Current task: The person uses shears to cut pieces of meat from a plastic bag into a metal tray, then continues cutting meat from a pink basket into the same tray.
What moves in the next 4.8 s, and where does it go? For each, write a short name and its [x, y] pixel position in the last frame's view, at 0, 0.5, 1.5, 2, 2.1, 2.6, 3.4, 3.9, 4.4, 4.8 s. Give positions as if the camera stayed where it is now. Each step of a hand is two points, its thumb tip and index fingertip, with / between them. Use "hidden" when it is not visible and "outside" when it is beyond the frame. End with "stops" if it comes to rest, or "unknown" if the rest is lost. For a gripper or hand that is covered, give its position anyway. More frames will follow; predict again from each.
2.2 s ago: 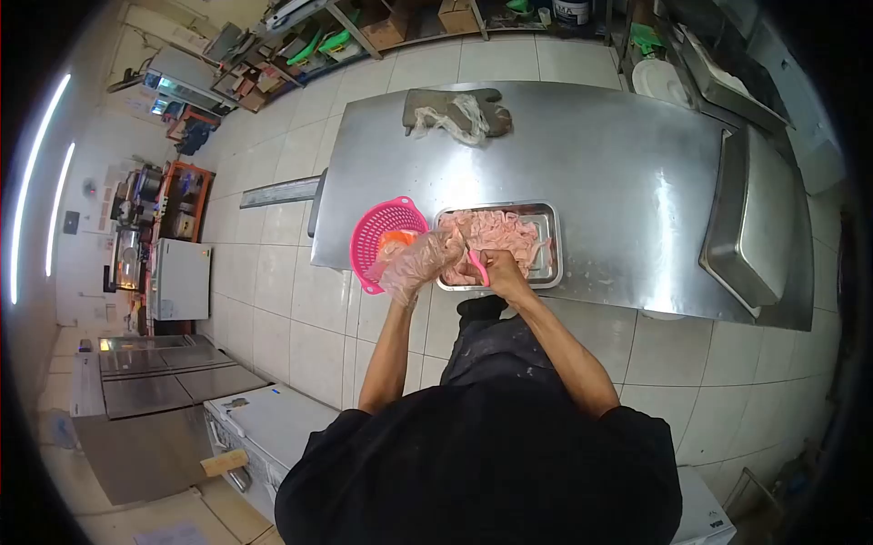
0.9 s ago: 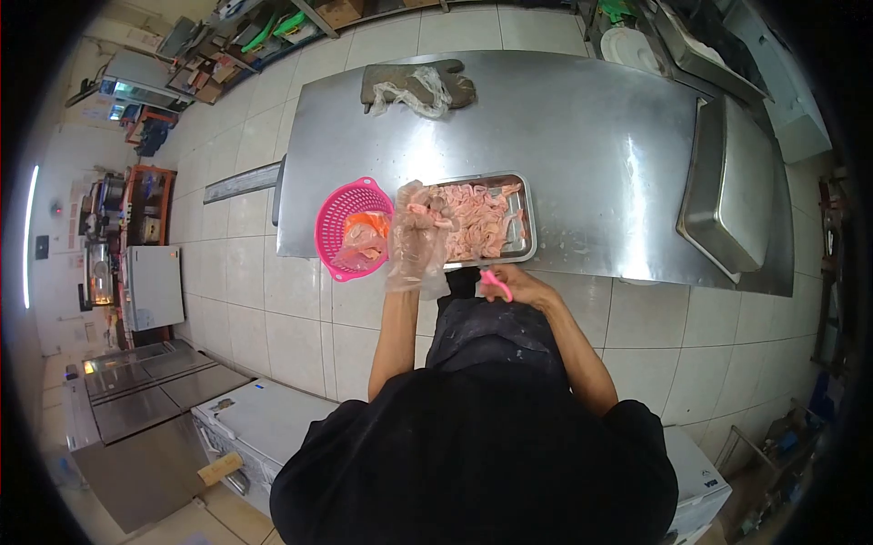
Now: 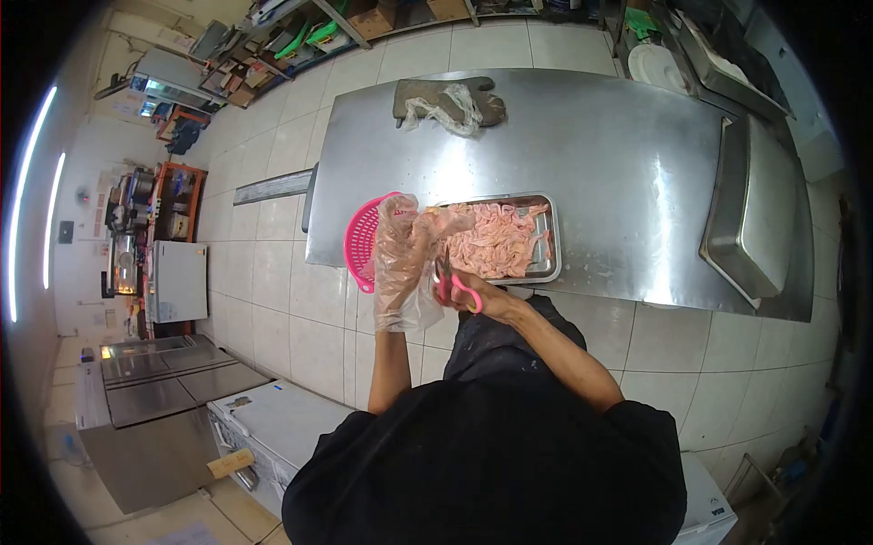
pink-handled kitchen shears: [452, 279] [437, 264] [442, 277] [435, 265] [436, 265] [431, 259] [443, 252] [462, 245] [576, 215] [567, 281]
pink raw meat piece: [439, 229] [419, 235] [421, 242] [416, 246] [416, 245] [420, 242] [429, 235] [442, 234] [490, 244] hidden
left hand: [425, 220]/[414, 208] [430, 249]/[421, 223] [416, 226]/[400, 193] [416, 249]/[410, 228] [417, 252]/[410, 230] [416, 256]/[417, 234] [432, 248]/[424, 222] [440, 234]/[443, 227] [502, 265]/[497, 233] [482, 252]/[479, 223]
right hand: [446, 297]/[444, 291] [419, 293]/[432, 267] [446, 301]/[427, 284] [417, 291]/[423, 272] [423, 292]/[430, 275] [415, 283]/[420, 270] [433, 277]/[440, 267] [462, 266]/[454, 255] [564, 224]/[566, 226] [554, 287]/[572, 291]

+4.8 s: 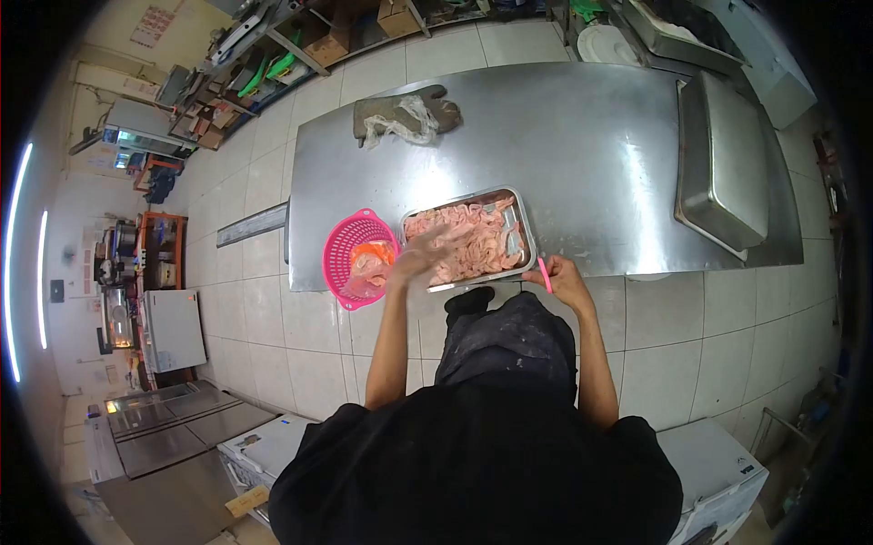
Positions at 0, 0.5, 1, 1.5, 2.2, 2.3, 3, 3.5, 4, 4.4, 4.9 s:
pink-handled kitchen shears: [542, 266] [548, 238] [540, 238] [543, 240] [542, 241] [547, 244] [431, 269] [452, 261] [471, 258] [502, 247] [516, 254]
yellowish raw meat piece: hidden hidden hidden hidden hidden hidden [376, 248] [401, 243] [401, 237] [460, 225] [483, 232]
left hand: [452, 251]/[446, 224] [376, 279]/[375, 275] [381, 267]/[373, 263] [378, 258]/[371, 260] [376, 265]/[370, 264] [368, 265]/[364, 266] [369, 243]/[358, 234] [408, 243]/[390, 224] [390, 237]/[392, 227] [449, 227]/[450, 219] [478, 242]/[478, 222]
right hand: [528, 274]/[548, 275] [533, 242]/[551, 245] [526, 244]/[540, 244] [527, 247]/[541, 249] [528, 248]/[542, 248] [535, 246]/[549, 245] [428, 296]/[429, 277] [447, 289]/[468, 267] [460, 279]/[485, 263] [490, 273]/[518, 260] [505, 282]/[529, 268]

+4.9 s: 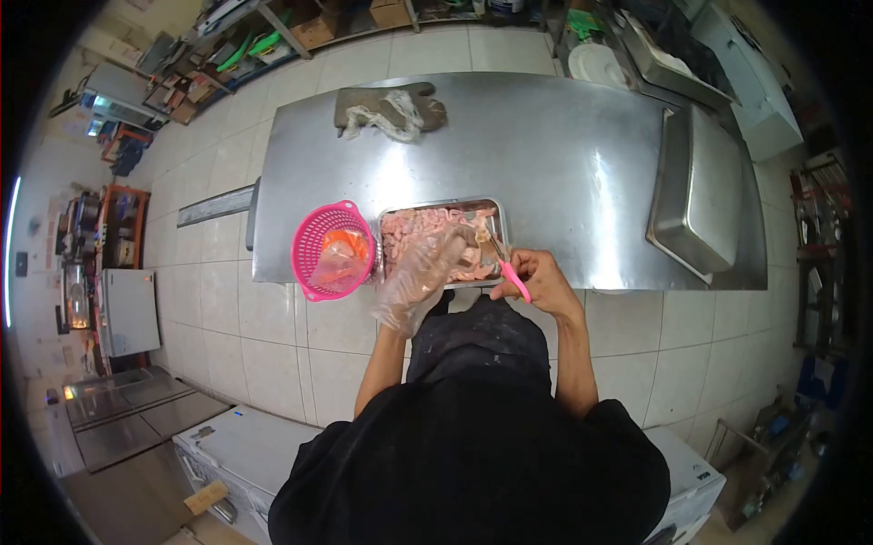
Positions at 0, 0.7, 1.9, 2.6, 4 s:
pink-handled kitchen shears: [505, 267] [549, 273] [423, 290] [408, 281] [389, 279]
yellowish raw meat piece: [475, 243] [504, 236] [405, 256] [392, 265] [364, 261]
left hand: [469, 252]/[470, 232] [481, 241]/[479, 228] [392, 244]/[372, 208] [380, 251]/[387, 264] [368, 274]/[370, 236]
right hand: [492, 293]/[517, 282] [533, 300]/[562, 291] [435, 304]/[404, 299] [397, 310]/[405, 286] [381, 316]/[374, 283]

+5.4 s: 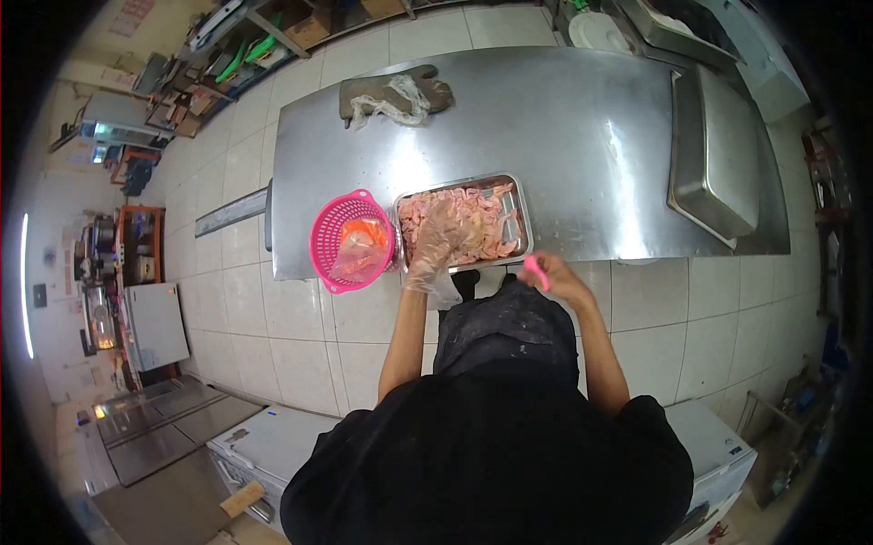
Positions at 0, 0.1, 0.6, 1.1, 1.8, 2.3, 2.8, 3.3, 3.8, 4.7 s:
pink-handled kitchen shears: [531, 266] [519, 275] [482, 254] [466, 249] [512, 253] [527, 269] [516, 271] [516, 276] [507, 279] [430, 267]
yellowish raw meat piece: [468, 222] [468, 219] [469, 224] [441, 216] hidden hidden hidden hidden hidden hidden
pink plastic basket: [352, 241] [352, 241] [352, 241] [352, 241] [352, 241] [352, 241] [352, 241] [352, 223] [346, 228] [347, 229]
clear and orange plastic bag: [359, 251] [359, 251] [359, 251] [359, 251] [359, 251] [356, 237] [358, 237] [362, 227] [356, 235] [349, 237]
left hand: [470, 232]/[451, 202] [474, 238]/[456, 202] [460, 229]/[431, 188] [438, 224]/[424, 194] [369, 242]/[368, 242] [365, 245]/[362, 249] [366, 242]/[363, 244] [372, 228]/[369, 228] [344, 233]/[341, 239] [382, 255]/[376, 259]
right hand: [519, 271]/[525, 270] [510, 286]/[520, 280] [484, 265]/[466, 272] [449, 261]/[460, 263] [497, 257]/[507, 256] [509, 277]/[528, 275] [501, 282]/[521, 274] [500, 291]/[523, 280] [494, 295]/[516, 278] [419, 293]/[443, 274]

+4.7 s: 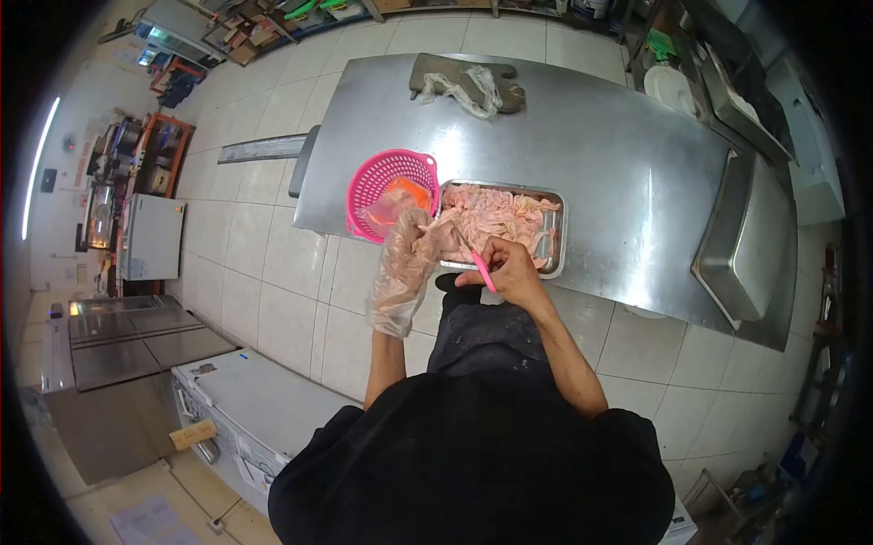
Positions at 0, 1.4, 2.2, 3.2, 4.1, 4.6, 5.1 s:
pink-handled kitchen shears: [477, 259] [503, 272] [478, 255] [461, 255] [462, 249] [560, 210] [613, 288]
pink raw meat piece: [445, 237] [482, 219] [461, 229] [438, 224] [450, 228] [477, 251] hidden
left hand: [440, 233]/[432, 235] [477, 199]/[469, 205] [448, 222]/[447, 209] [443, 242]/[442, 219] [452, 248]/[437, 239] [481, 261]/[480, 246] [401, 229]/[401, 225]
right hand: [460, 281]/[487, 269] [492, 296]/[495, 281] [456, 277]/[482, 267] [447, 284]/[458, 266] [443, 267]/[451, 259] [545, 211]/[540, 220] [599, 281]/[601, 292]

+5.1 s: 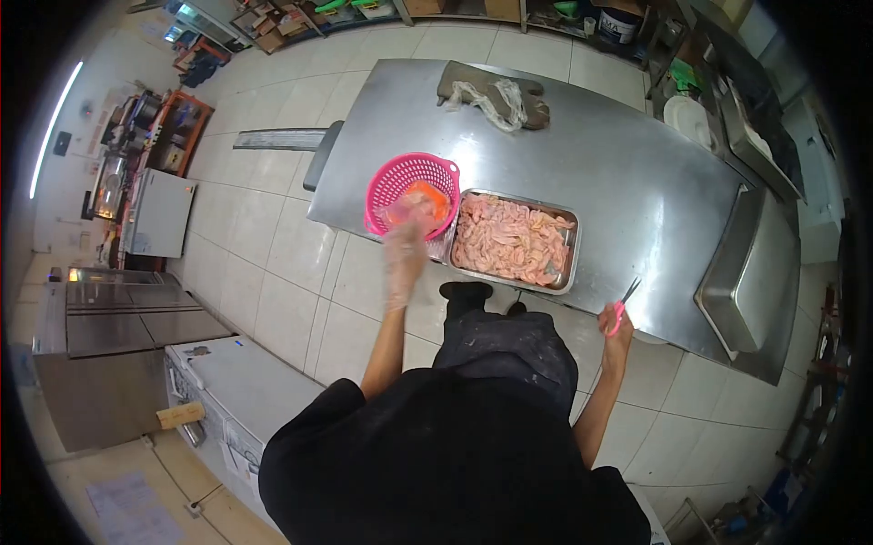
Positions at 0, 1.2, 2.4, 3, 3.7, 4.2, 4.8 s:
pink-handled kitchen shears: [621, 308] [528, 278] [523, 255] [520, 254] [536, 261] [508, 258] [499, 271]
pink raw meat piece: hidden [391, 221] [484, 214] [486, 215] [505, 226] [496, 225] [486, 231]
left hand: [420, 231]/[420, 228] [384, 211]/[383, 195] [471, 203]/[456, 217] [469, 238]/[463, 219] [498, 210]/[490, 201] [490, 219]/[482, 209] [482, 232]/[477, 212]
right hand: [608, 301]/[609, 312] [509, 289]/[530, 282] [506, 270]/[522, 272] [502, 270]/[531, 269] [516, 281]/[542, 275] [489, 278]/[513, 270] [486, 291]/[490, 276]

